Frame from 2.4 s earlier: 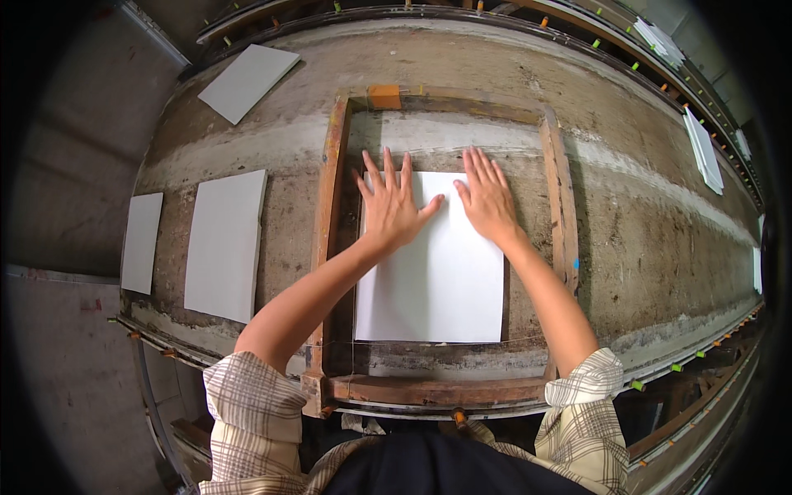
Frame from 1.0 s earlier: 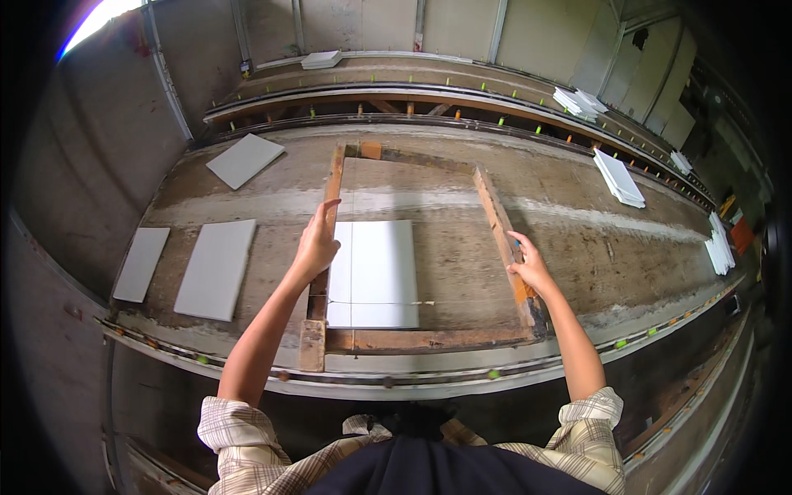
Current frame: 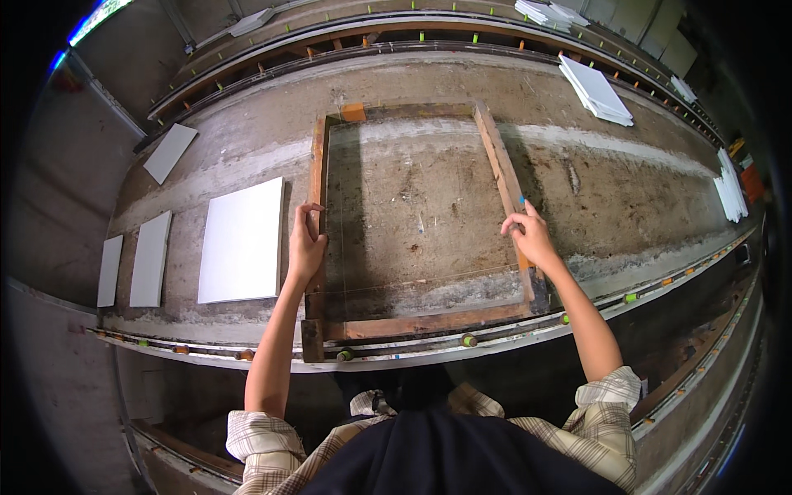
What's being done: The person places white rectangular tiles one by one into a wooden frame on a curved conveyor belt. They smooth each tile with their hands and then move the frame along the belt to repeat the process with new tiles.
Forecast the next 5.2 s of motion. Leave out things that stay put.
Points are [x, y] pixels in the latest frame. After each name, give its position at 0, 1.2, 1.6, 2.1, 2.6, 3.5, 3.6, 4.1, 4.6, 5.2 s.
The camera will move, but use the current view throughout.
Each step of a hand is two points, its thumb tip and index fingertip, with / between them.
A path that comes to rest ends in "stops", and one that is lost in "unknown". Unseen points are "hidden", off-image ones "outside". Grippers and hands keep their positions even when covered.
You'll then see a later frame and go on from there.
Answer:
white rectangular tile: [170, 152] [170, 152] [170, 152] [170, 152] [168, 155] [146, 157] [136, 165] [153, 252] [333, 267] [406, 195]
left hand: [320, 240]/[319, 211] [161, 302]/[164, 289] [140, 307]/[143, 296] [123, 250]/[123, 243] [147, 215]/[150, 211] [132, 204]/[133, 199] [121, 199]/[120, 194] [149, 206]/[163, 203] [275, 235]/[289, 238] [340, 228]/[352, 203]
right hand: [517, 233]/[508, 230] [241, 299]/[234, 291] [168, 256]/[168, 251] [158, 203]/[169, 194] [182, 176]/[188, 173] [161, 167]/[164, 168] [154, 174]/[158, 172] [199, 269]/[211, 257] [399, 326]/[432, 297] [496, 211]/[521, 183]

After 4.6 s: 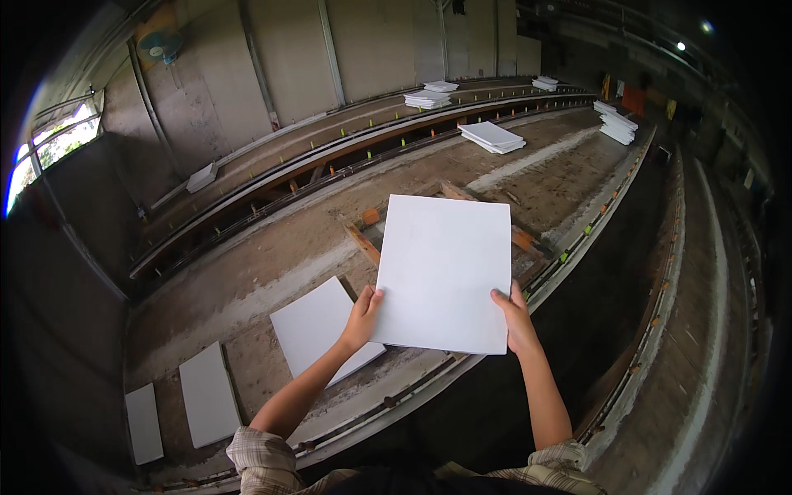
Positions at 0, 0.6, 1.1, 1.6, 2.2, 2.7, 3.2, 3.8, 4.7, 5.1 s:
white rectangular tile: [444, 273] [450, 230] [450, 256] [443, 256] [440, 263] [439, 264] [442, 266] [443, 269] [448, 259] [448, 259]
left hand: [380, 290]/[384, 296] [418, 272]/[411, 261] [400, 286]/[394, 282] [403, 290]/[402, 289] [408, 291]/[406, 290] [418, 292]/[412, 291] [415, 293]/[412, 291] [415, 294]/[413, 294] [434, 262]/[405, 247] [412, 240]/[387, 231]
right hand: [492, 290]/[495, 273] [492, 224]/[494, 206] [474, 239]/[470, 226] [466, 240]/[462, 227] [459, 244]/[456, 229] [461, 248]/[459, 234] [466, 252]/[463, 237] [467, 254]/[465, 240] [451, 258]/[441, 239] [418, 236]/[409, 224]

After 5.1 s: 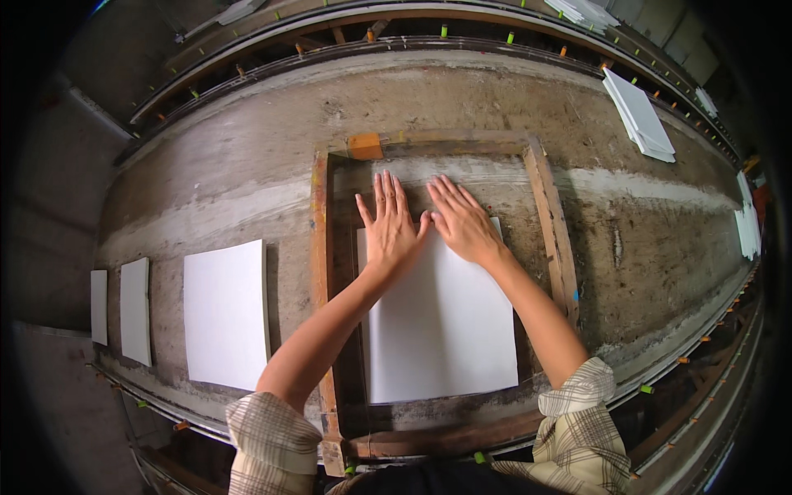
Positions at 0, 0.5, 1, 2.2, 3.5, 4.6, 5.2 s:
wooden frame: [443, 285] [443, 285] [443, 285] [443, 285] [480, 266] [598, 261] [609, 274]
left hand: [425, 212]/[392, 176] [419, 285]/[370, 243] [448, 372]/[424, 307] [419, 265]/[363, 231] [364, 308]/[368, 263] [524, 305]/[538, 280] [543, 316]/[558, 298]
right hand: [438, 210]/[439, 179] [465, 249]/[489, 216] [450, 365]/[456, 316] [476, 241]/[507, 210] [584, 283]/[597, 241] [642, 270]/[657, 237] [655, 280]/[657, 259]

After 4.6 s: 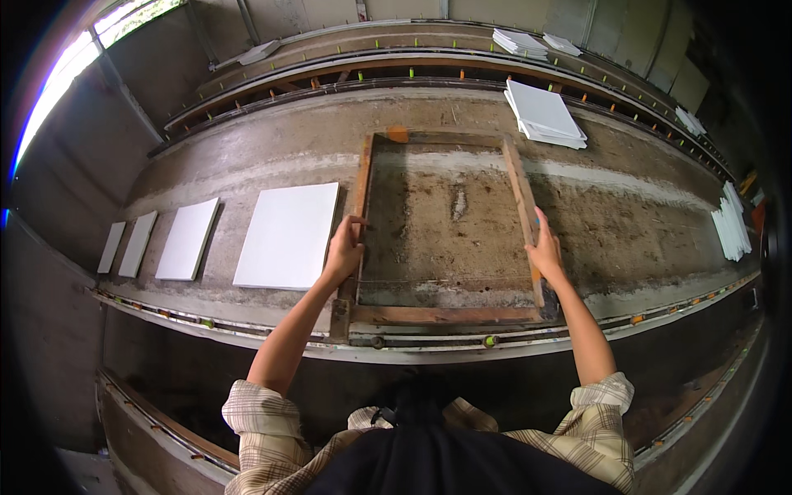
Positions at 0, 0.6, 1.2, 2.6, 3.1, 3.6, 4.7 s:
wooden frame: [445, 223] [461, 235] [461, 232] [516, 209] stops
left hand: [359, 248]/[363, 225] [376, 259]/[384, 241] [381, 265]/[386, 240] [669, 329]/[680, 315] [696, 310]/[702, 298] [709, 275]/[710, 264] [739, 229]/[733, 222]
right hand: [528, 245]/[537, 206] [544, 252]/[540, 227] [549, 272]/[553, 243] [687, 370]/[691, 362] [703, 320]/[710, 312] [722, 283]/[724, 277] [745, 247]/[750, 243]

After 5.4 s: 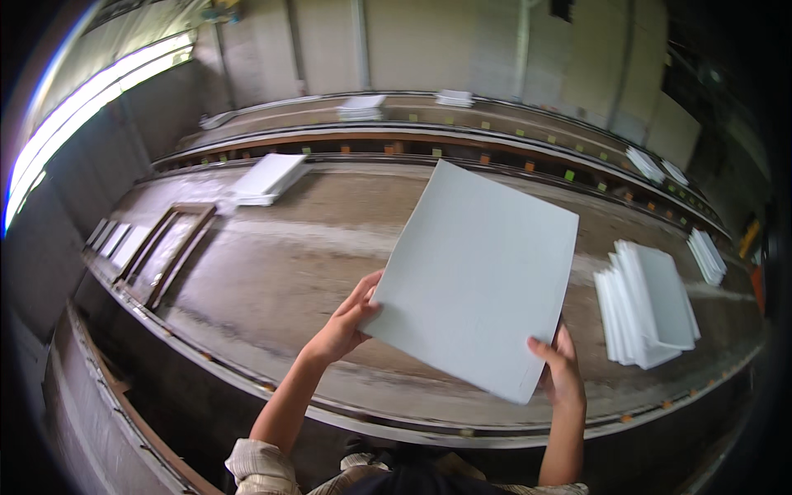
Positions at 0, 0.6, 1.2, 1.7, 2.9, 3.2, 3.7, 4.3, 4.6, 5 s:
white rectangular tile: [476, 280] [273, 264] [184, 251] [164, 241] [151, 237] [177, 255] [180, 267] stops
left hand: [379, 307]/[388, 273] [228, 298]/[228, 276] [168, 259]/[166, 246] [154, 253]/[142, 244] [130, 241]/[135, 239] [146, 250]/[150, 247] [153, 258]/[154, 256] stops
right hand: [532, 340]/[537, 306] [308, 311]/[324, 284] [209, 270]/[223, 270] [176, 263]/[189, 259] [173, 228]/[191, 224] [186, 234]/[200, 224] [190, 247]/[205, 240] stops

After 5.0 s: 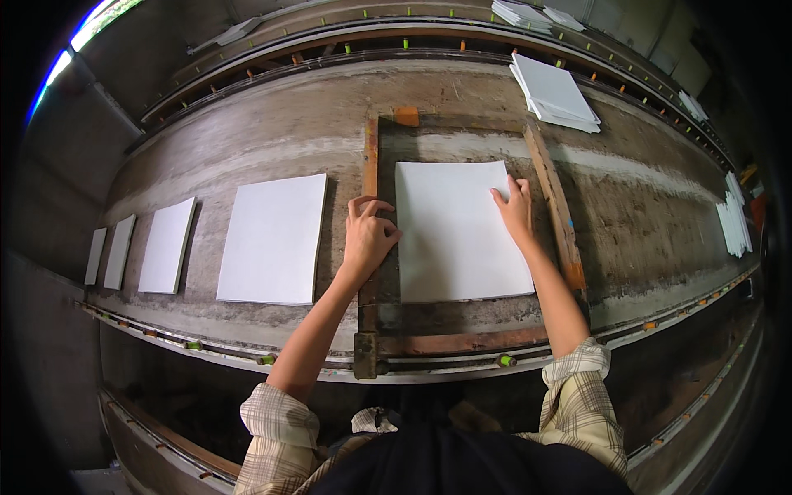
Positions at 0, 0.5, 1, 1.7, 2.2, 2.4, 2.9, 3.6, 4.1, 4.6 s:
wooden frame: [463, 231] [463, 231] [463, 231] [463, 231] [463, 231] [463, 231] [463, 231] [463, 231] [463, 231] [479, 223]
left hand: [397, 236]/[394, 234] [401, 241]/[394, 232] [444, 278]/[420, 223] [449, 166]/[417, 146] [451, 237]/[409, 200] [474, 291]/[448, 236] [459, 196]/[427, 157] [480, 255]/[464, 205] [448, 310]/[462, 261] [379, 248]/[379, 206]
right hand: [491, 191]/[509, 175] [487, 198]/[506, 180] [478, 258]/[484, 220] [474, 159]/[489, 144] unknown

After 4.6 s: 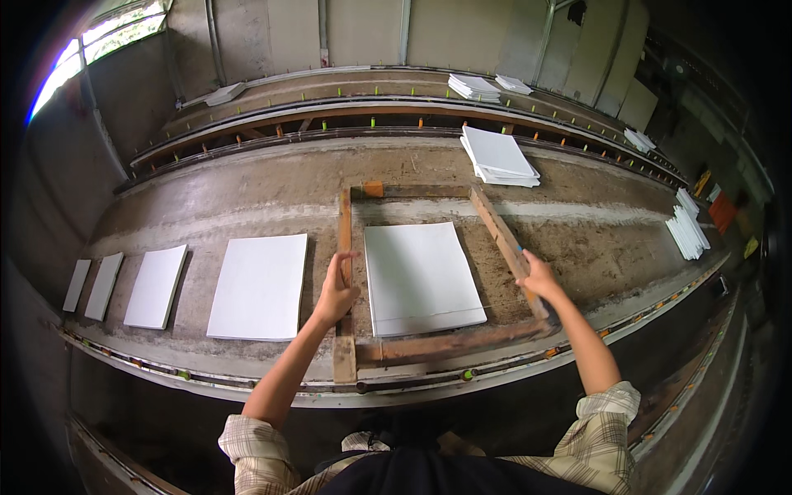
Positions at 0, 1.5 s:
wooden frame: [433, 270] [534, 258]
left hand: [352, 292]/[352, 257] [489, 286]/[495, 263]
right hand: [514, 284]/[523, 249] [584, 270]/[589, 246]

